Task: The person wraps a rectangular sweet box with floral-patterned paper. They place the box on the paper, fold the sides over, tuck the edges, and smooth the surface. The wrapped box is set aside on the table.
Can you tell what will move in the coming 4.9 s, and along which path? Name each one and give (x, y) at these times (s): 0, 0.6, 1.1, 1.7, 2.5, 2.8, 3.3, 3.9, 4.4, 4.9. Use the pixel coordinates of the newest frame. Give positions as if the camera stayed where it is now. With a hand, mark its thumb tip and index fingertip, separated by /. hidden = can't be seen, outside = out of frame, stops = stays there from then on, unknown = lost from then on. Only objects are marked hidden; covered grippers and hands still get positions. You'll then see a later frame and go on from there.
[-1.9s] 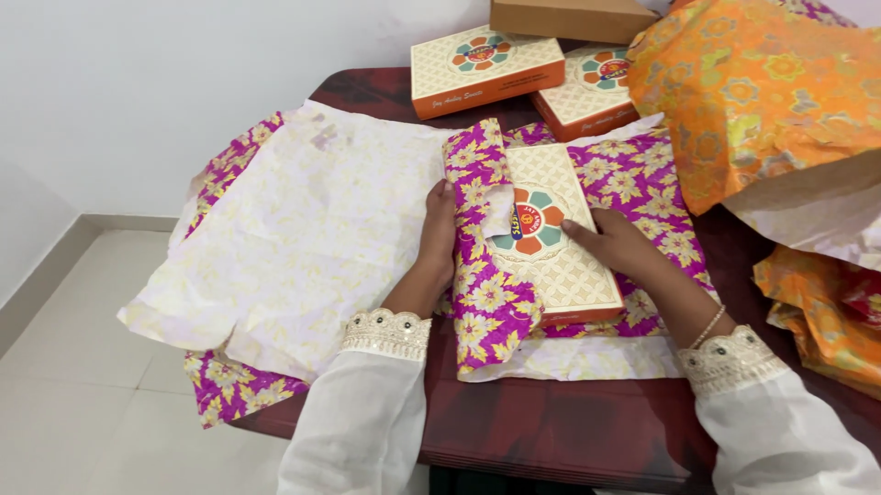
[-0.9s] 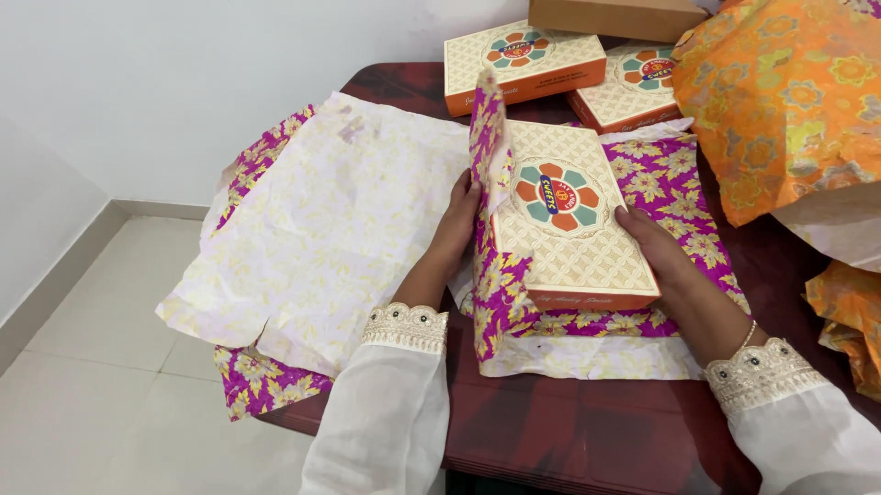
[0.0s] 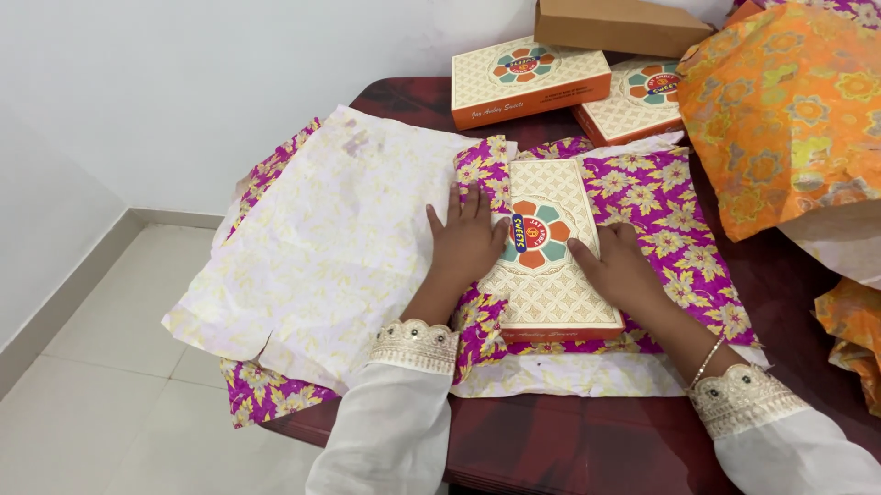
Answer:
cream and orange sweet box: (549, 247) (546, 241) (547, 244) (575, 262) (558, 274) (559, 275) (563, 275) (573, 277) (569, 294) (562, 283)
magenta floral wrapping paper: (489, 289) (486, 300) (490, 301) (611, 288) (599, 287) (598, 288) (599, 287) (575, 285) (581, 281) (582, 292)
torn magenta floral paper piece: (663, 227) (663, 227) (663, 227) (710, 246) (678, 212) (688, 223) stops
left hand: (503, 222)/(480, 193) (522, 239)/(498, 192) (523, 249)/(501, 207) (557, 261)/(526, 218) (545, 260)/(524, 215) (546, 258)/(525, 214) (548, 262)/(527, 218) (556, 265)/(534, 223) (556, 272)/(534, 230) (538, 267)/(537, 228)
right hand: (573, 244)/(600, 232) (513, 355)/(513, 338) (512, 345)/(512, 329) (694, 247)/(720, 246) (695, 224)/(680, 215) (775, 174)/(771, 162) (619, 244)/(622, 195) (597, 256)/(587, 223) (599, 221)/(577, 210) (565, 256)/(566, 231)

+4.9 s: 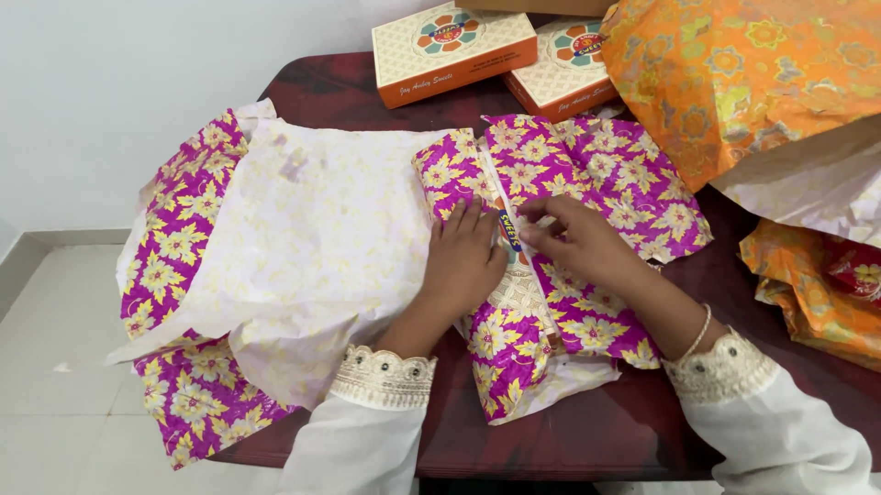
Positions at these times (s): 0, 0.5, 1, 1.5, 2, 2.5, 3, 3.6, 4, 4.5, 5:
cream and orange sweet box: (523, 261) (519, 260) (520, 247) (528, 242) (505, 258) (507, 256) (516, 261) (508, 257) stops
magenta floral wrapping paper: (544, 268) (530, 266) (540, 271) (542, 265) (520, 271) (520, 263) (525, 263) (528, 264) (527, 262) (521, 254) (526, 264)
left hand: (498, 248)/(492, 209) (496, 253)/(491, 209) (501, 245)/(481, 174) (504, 247)/(502, 214) (492, 203)/(480, 195) (482, 213)/(476, 167) (483, 213)/(479, 174) (482, 209)/(483, 183) (482, 212)/(492, 195) stops
right hand: (524, 236)/(521, 209) (530, 255)/(538, 239) (536, 226)/(534, 218) (599, 189)/(592, 182) (508, 253)/(501, 245) (547, 385)/(515, 281) (590, 323)/(569, 292) (524, 370)/(510, 346) (549, 383)/(529, 367) (589, 333)/(580, 293) (579, 345)/(578, 301)

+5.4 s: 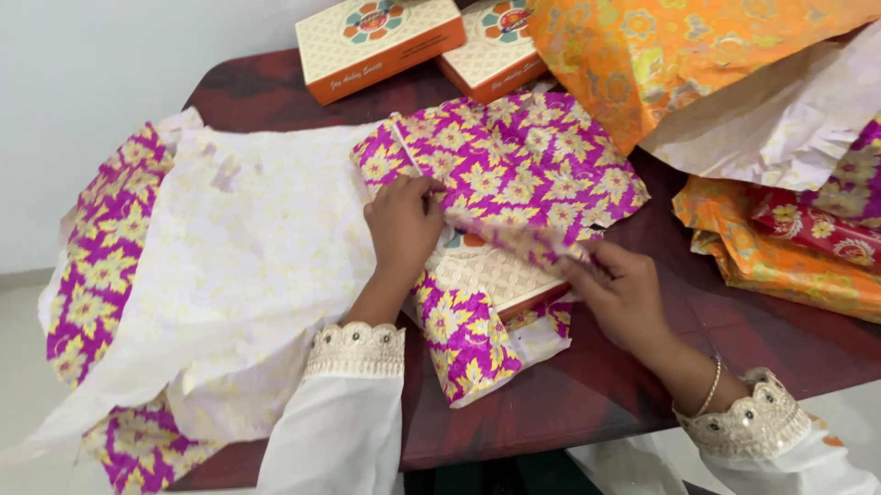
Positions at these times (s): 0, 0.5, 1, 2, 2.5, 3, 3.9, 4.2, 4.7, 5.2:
cream and orange sweet box: (482, 247) (469, 243) (472, 242) (474, 235) (464, 237) (467, 235) (466, 231) (467, 234) stops
right hand: (566, 265)/(571, 253) (539, 321)/(548, 244) (577, 306)/(564, 244) (590, 311)/(579, 267) (592, 295)/(603, 244) (581, 294)/(636, 239) (569, 349)/(575, 303) (554, 307)/(545, 282) (543, 319)/(525, 293) (534, 313)/(522, 289)

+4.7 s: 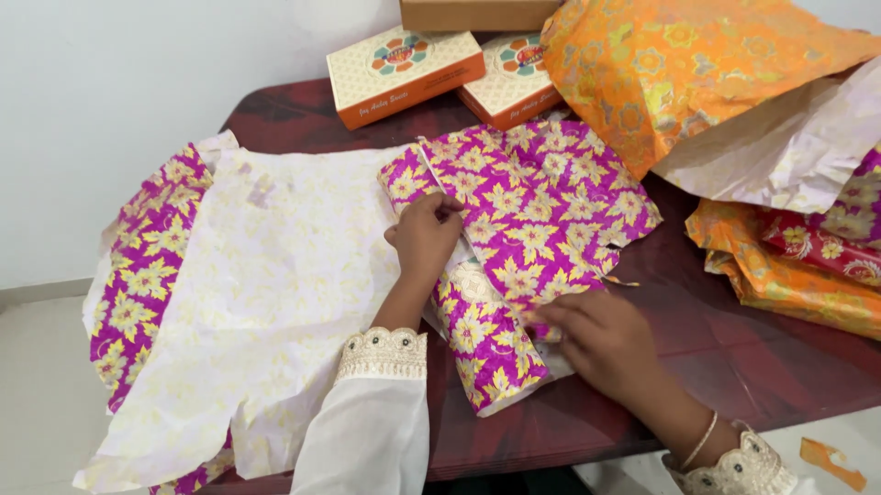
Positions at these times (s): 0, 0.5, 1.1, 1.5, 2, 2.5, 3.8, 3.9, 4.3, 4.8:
left hand: (457, 219)/(458, 212) (457, 222)/(460, 216) (458, 223)/(460, 216) (456, 222)/(457, 214) (468, 309)/(474, 216) (489, 337)/(484, 217) (487, 331)/(503, 257) (485, 333)/(491, 230) (486, 341)/(490, 246) (487, 340)/(488, 248)
right hand: (560, 335)/(543, 308) (552, 329)/(540, 305) (541, 334)/(512, 315) (539, 345)/(505, 334) (533, 339)/(520, 325) (547, 309)/(530, 297) (466, 210)/(454, 178) (466, 213)/(455, 178) (467, 226)/(458, 169) (469, 229)/(456, 180)

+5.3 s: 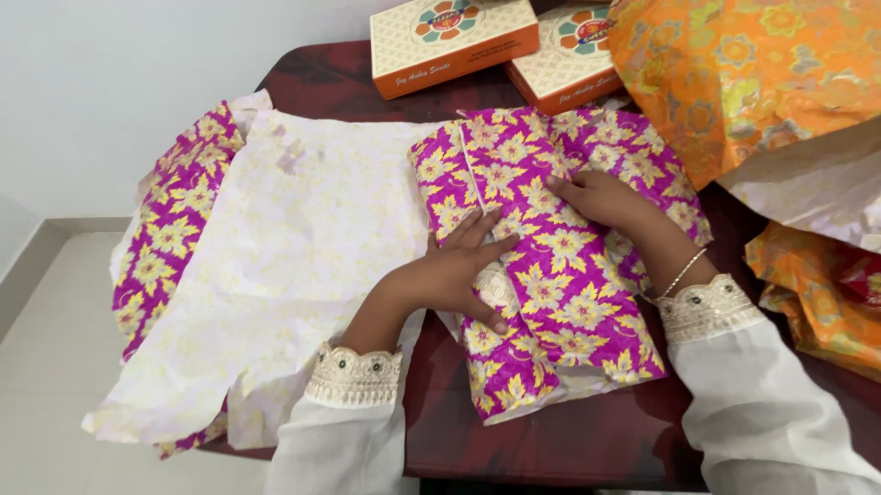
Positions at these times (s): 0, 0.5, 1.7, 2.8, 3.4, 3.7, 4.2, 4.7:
cream and orange sweet box: (513, 254) (523, 246) (503, 207) (498, 220) (531, 217) stops
magenta floral wrapping paper: (530, 264) (531, 253) (512, 219) (517, 221) (523, 206) (553, 204) (561, 209) (571, 215)
left hand: (500, 337)/(517, 237) (497, 328)/(519, 230) (485, 218)/(494, 200) (454, 227)/(431, 178) (395, 186)/(401, 217) (480, 179)/(465, 164) (458, 136)/(446, 119) (488, 143)/(476, 123)
right hand: (551, 182)/(567, 194) (559, 172)/(552, 165) (515, 204)/(535, 158) (533, 293)/(501, 243) (590, 221)/(564, 187) (629, 204)/(600, 167) (625, 210)/(591, 177) (641, 206)/(601, 173)

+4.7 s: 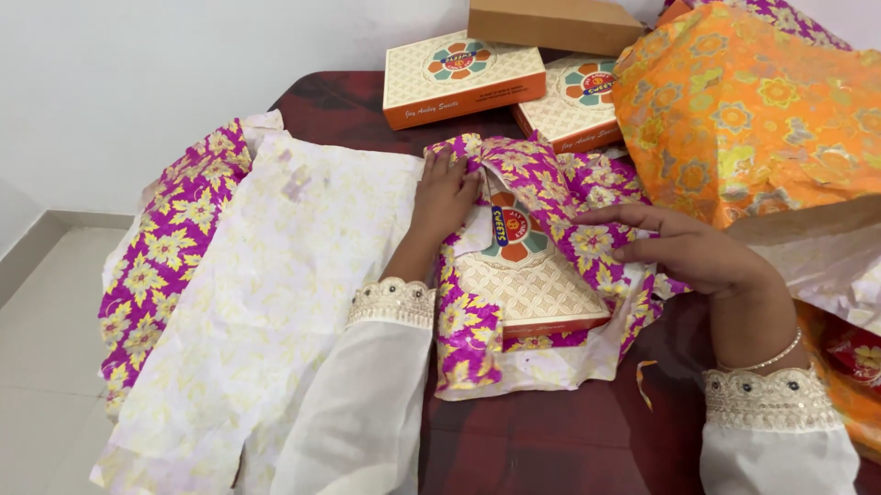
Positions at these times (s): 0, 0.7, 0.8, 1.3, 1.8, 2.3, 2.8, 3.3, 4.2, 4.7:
cream and orange sweet box: (534, 254) (534, 254) (534, 254) (534, 254) (534, 254) (534, 254) (534, 254) (510, 258) (504, 253) (522, 270)
magenta floral wrapping paper: (551, 254) (521, 277) (520, 274) (537, 273) (538, 270) (549, 262) (536, 269) (529, 262) (515, 260) (527, 264)
left hand: (476, 175)/(466, 154) (474, 186)/(472, 162) (475, 186)/(473, 164) (474, 187)/(469, 164) (478, 189)/(468, 160) (477, 187)/(469, 158) (474, 185)/(467, 162) (477, 152)/(474, 158) (415, 162)/(401, 136) (446, 220)/(452, 204)
right hand: (616, 255)/(580, 219) (474, 239)/(491, 186) (481, 212)/(494, 153) (497, 155)/(511, 148) (474, 167)/(469, 154) (651, 180)/(627, 163) (540, 341)/(519, 269) (513, 345)/(502, 266) (508, 346)/(498, 265) (521, 340)/(515, 303)

